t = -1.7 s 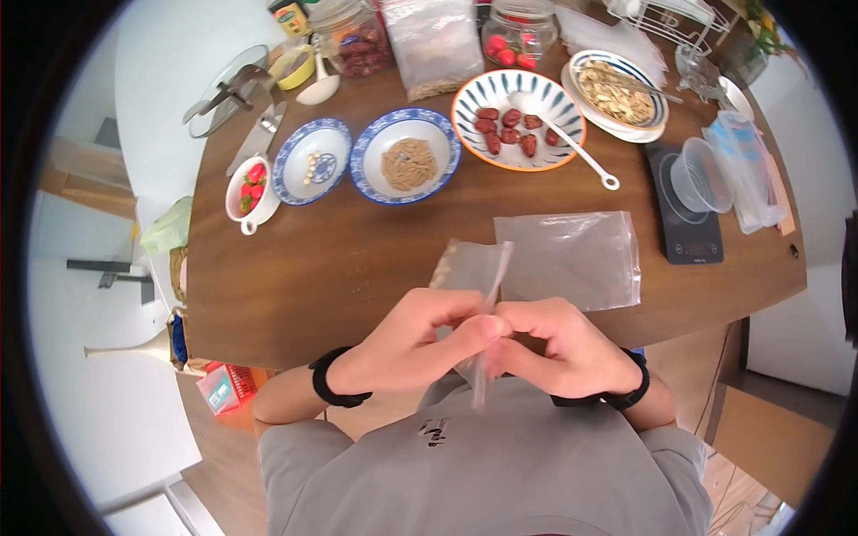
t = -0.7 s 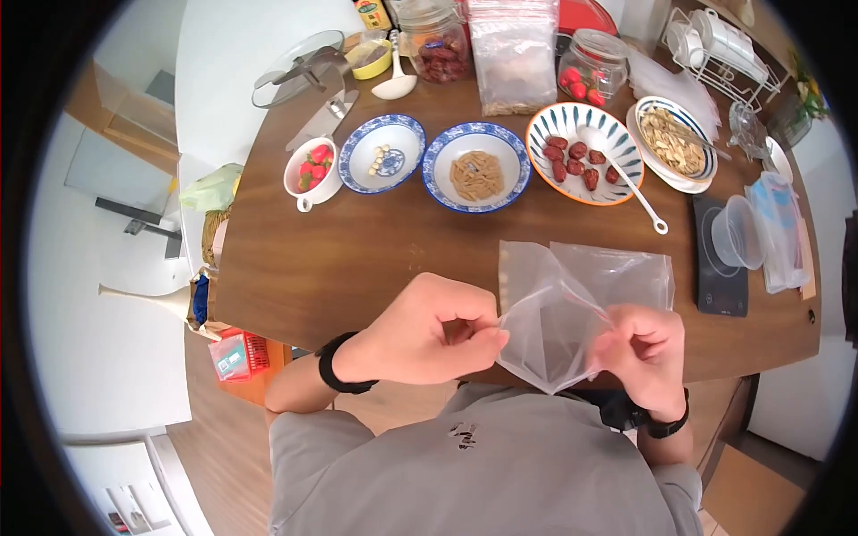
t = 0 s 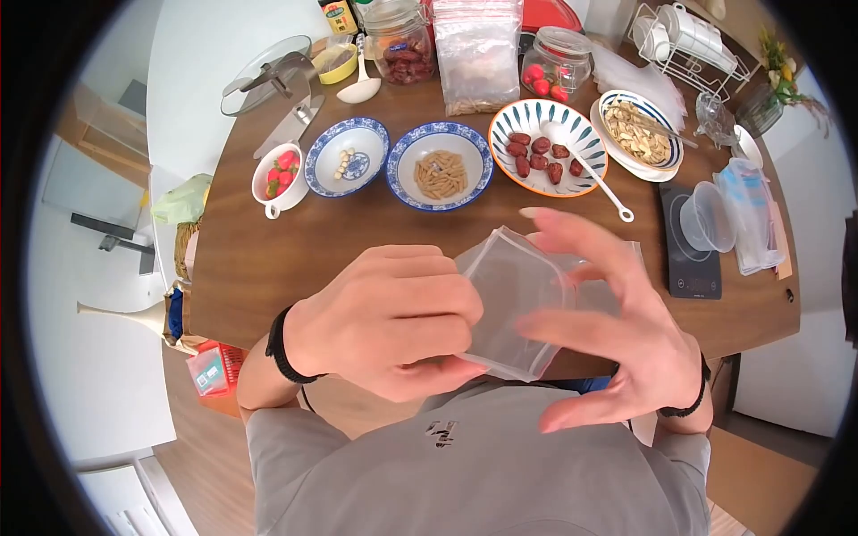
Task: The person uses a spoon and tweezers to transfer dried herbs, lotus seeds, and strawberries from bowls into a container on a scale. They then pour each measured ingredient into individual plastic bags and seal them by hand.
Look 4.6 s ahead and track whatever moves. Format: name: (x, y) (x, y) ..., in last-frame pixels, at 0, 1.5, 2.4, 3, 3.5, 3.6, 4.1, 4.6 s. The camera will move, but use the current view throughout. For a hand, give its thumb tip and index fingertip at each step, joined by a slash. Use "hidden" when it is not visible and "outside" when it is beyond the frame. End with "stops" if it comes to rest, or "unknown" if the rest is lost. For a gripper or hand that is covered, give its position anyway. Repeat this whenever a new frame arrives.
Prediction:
clear zip bag for lotus seeds: (509, 303) (543, 387) (315, 170) (316, 165) (319, 153) (318, 152) (313, 140) (300, 118)
left hand: (469, 363)/(441, 346) (502, 395)/(534, 244) (298, 231)/(273, 168) (286, 200)/(284, 148) (273, 183)/(286, 128) (266, 178)/(285, 121) (254, 151)/(302, 95) (230, 137)/(280, 71)
right hand: (538, 371)/(569, 328) (551, 459)/(614, 409) (588, 371)/(596, 318) (585, 371)/(591, 324) (584, 368)/(589, 326) (584, 369)/(589, 327) (582, 371)/(586, 330) (587, 355)/(595, 316)

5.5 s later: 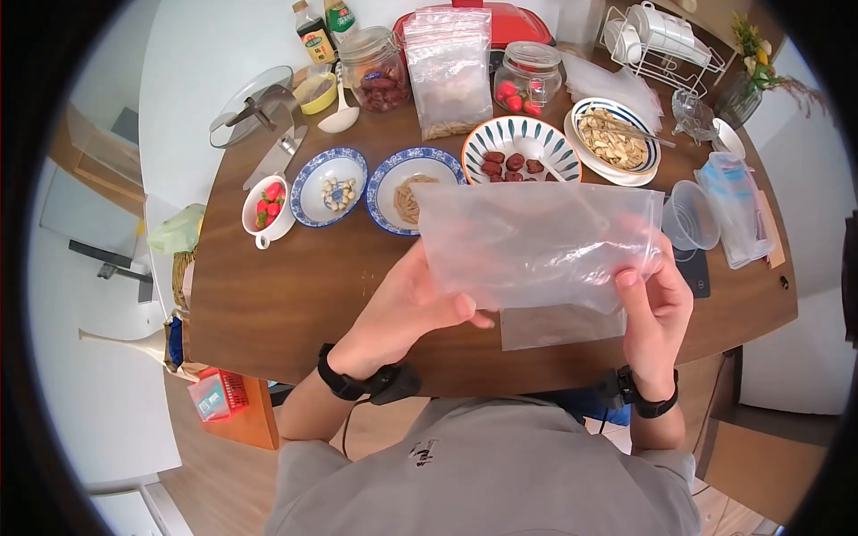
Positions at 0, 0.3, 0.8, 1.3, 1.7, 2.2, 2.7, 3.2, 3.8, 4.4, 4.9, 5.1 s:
clear zip bag for lotus seeds: (539, 247) (545, 264) (542, 281) (543, 270) (550, 267) (555, 311) (570, 293) (565, 289) (561, 300) (563, 298) stops
left hand: (473, 300)/(469, 221) (476, 306)/(478, 292) (460, 255)/(475, 237) (428, 231)/(454, 230) (493, 322)/(498, 330) (493, 313)/(498, 312) (525, 330)/(538, 280) (526, 312)/(542, 254) (522, 332)/(534, 275) unknown
right hand: (619, 272)/(617, 269) (632, 281)/(629, 279) (627, 289)/(624, 286) (624, 284)/(622, 282) (637, 280)/(645, 268) (625, 297)/(637, 284) (625, 283)/(635, 278) (618, 286)/(630, 272) (614, 296)/(623, 282) (544, 334)/(540, 281) (611, 320)/(628, 262) (633, 319)/(647, 281)

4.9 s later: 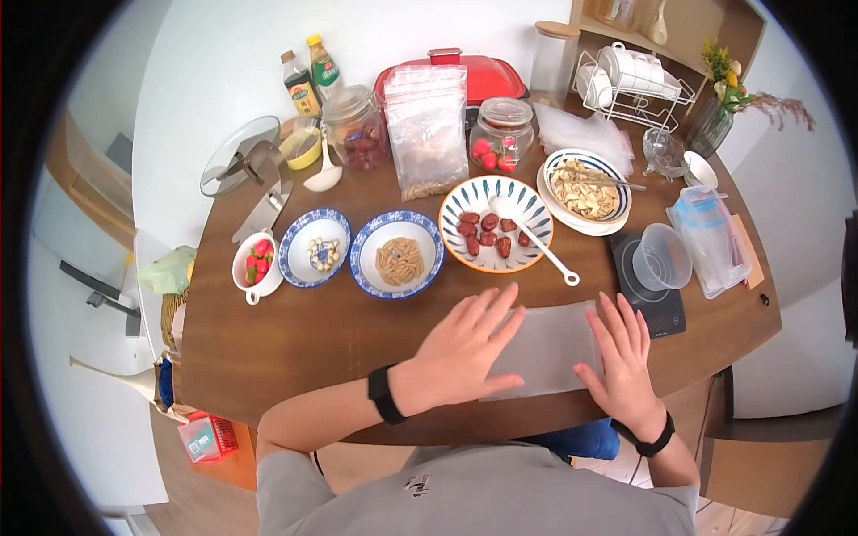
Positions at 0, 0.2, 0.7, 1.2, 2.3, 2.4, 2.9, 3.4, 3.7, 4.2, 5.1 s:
clear zip bag for thin brown roots: (429, 141) (429, 141) (433, 141) (428, 114) (450, 399) (449, 405) (444, 398) (448, 399) (457, 399) (459, 399) (454, 411)
left hand: (517, 382)/(521, 311) (469, 203)/(460, 187) (411, 110)/(410, 95) (398, 82)/(390, 79) (458, 406)/(446, 398) (470, 392)/(449, 420) (467, 384)/(468, 412) (467, 411)/(474, 418) (463, 402)/(467, 417) (437, 411)/(450, 406) (412, 452)/(387, 427)
right hand: (584, 368)/(597, 313) (604, 366)/(615, 331) (599, 376)/(603, 358) (585, 381)/(587, 365) (485, 399)/(486, 407) (474, 402)/(475, 409) (465, 408)/(480, 416) (468, 419)/(502, 423) (476, 403)/(507, 415) (475, 409)/(511, 413) (501, 445)/(522, 420)

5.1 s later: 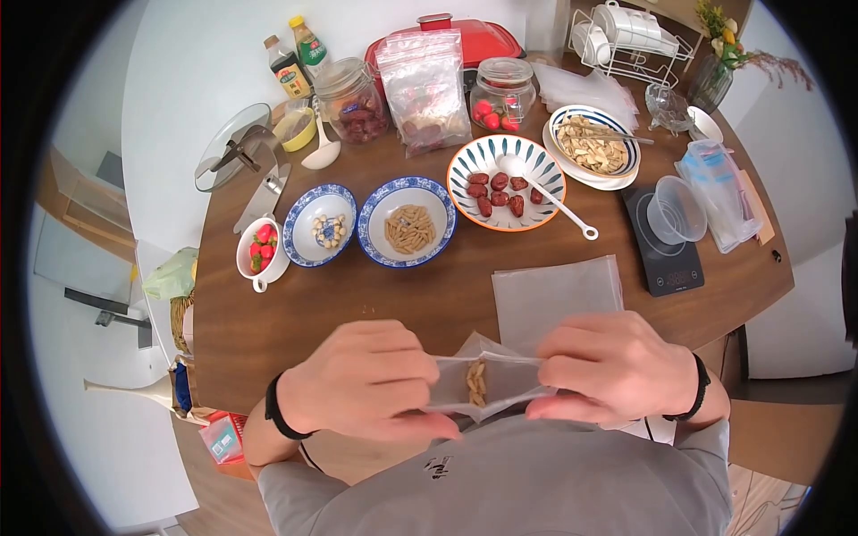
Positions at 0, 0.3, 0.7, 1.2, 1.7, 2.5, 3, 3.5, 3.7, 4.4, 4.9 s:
clear zip bag for thin brown roots: (483, 379) (480, 382) (477, 368) (487, 410) (481, 347) (384, 221) (390, 216) stops
left hand: (445, 428)/(416, 402) (445, 421)/(408, 405) (440, 452)/(383, 255) (512, 425)/(510, 308) (448, 381)/(453, 307) (342, 255)/(340, 208) (339, 247)/(343, 204) (324, 233)/(335, 182) (319, 224)/(335, 171) (314, 219)/(362, 164) (311, 221)/(385, 161)
right hand: (539, 411)/(560, 382) (538, 403)/(571, 383) (548, 403)/(582, 384) (555, 438)/(591, 425) (552, 400)/(567, 360) (563, 369)/(556, 333) (561, 372)/(556, 338) (564, 372)/(560, 340) stops

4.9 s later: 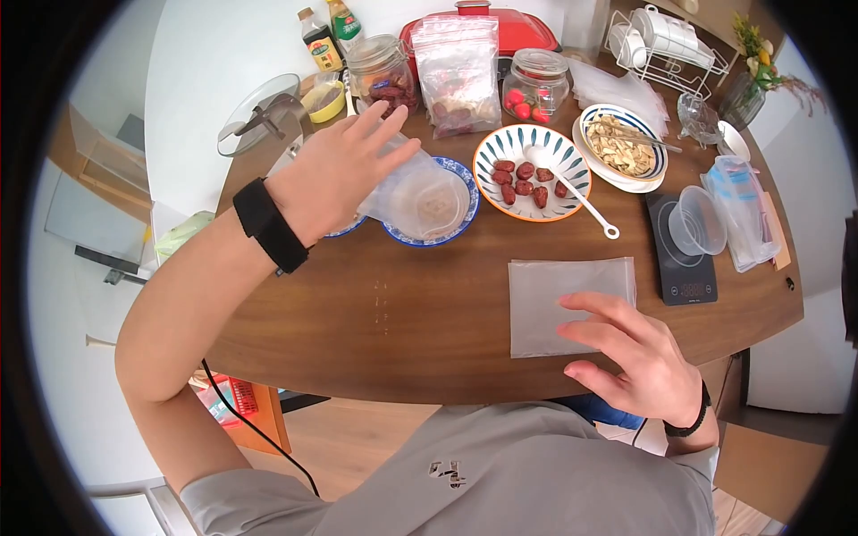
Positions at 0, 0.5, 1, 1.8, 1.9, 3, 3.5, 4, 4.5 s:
clear zip bag for thin brown roots: (409, 188) (411, 179) (391, 186) (399, 170) (422, 185) (567, 270) (563, 278) (577, 288) (572, 308)
left hand: (332, 190)/(413, 137) (323, 184)/(425, 134) (303, 200)/(403, 136) (308, 229)/(337, 116) (328, 251)/(350, 138) (496, 283)/(505, 289) (474, 248)/(496, 258) (466, 272)/(455, 247) (482, 310)/(507, 227)
right hand: (575, 367)/(577, 337) (573, 366)/(573, 338) (573, 367)/(573, 338) (554, 315)/(571, 238) (542, 296)/(553, 219) (639, 300)/(634, 293) (637, 310)/(667, 268) (643, 322)/(683, 269) (640, 333)/(664, 284)

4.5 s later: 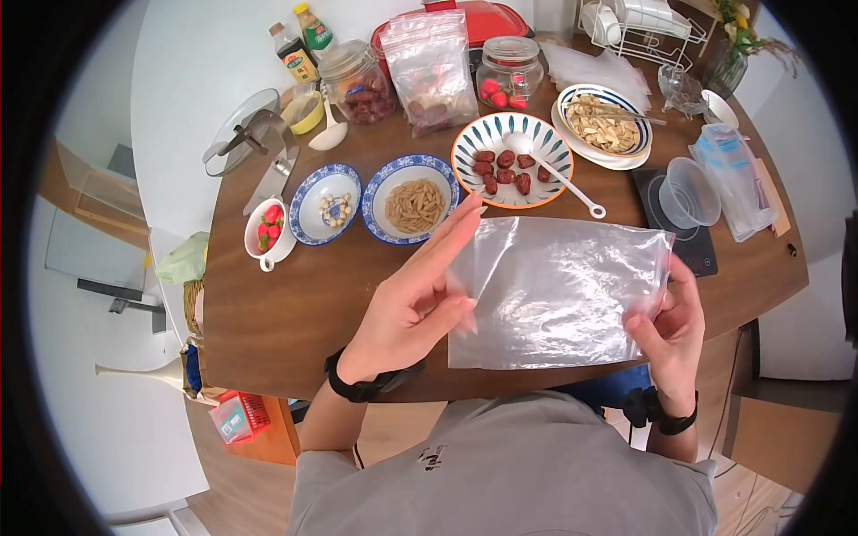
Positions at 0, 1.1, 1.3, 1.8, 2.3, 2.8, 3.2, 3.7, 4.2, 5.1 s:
clear zip bag for red dates: (430, 78) (430, 78) (430, 78) (430, 78) (430, 78) (430, 78) (430, 78) (439, 73) (458, 184) (496, 318)
left hand: (462, 302)/(477, 216) (529, 326)/(543, 276) (532, 330)/(540, 273) (536, 336)/(537, 266) (534, 333)/(534, 265) (516, 303)/(517, 241) (420, 59)/(418, 41) (414, 44)/(410, 44) (440, 136)/(444, 119) (518, 319)/(501, 368)
right hand: (633, 313)/(655, 260) (625, 276)/(626, 277) (620, 290)/(627, 268) (591, 305)/(593, 253) (604, 277)/(618, 248) (609, 290)/(626, 250) (624, 299)/(647, 238) (649, 305)/(659, 270) (635, 265)/(630, 223) (534, 345)/(531, 357)

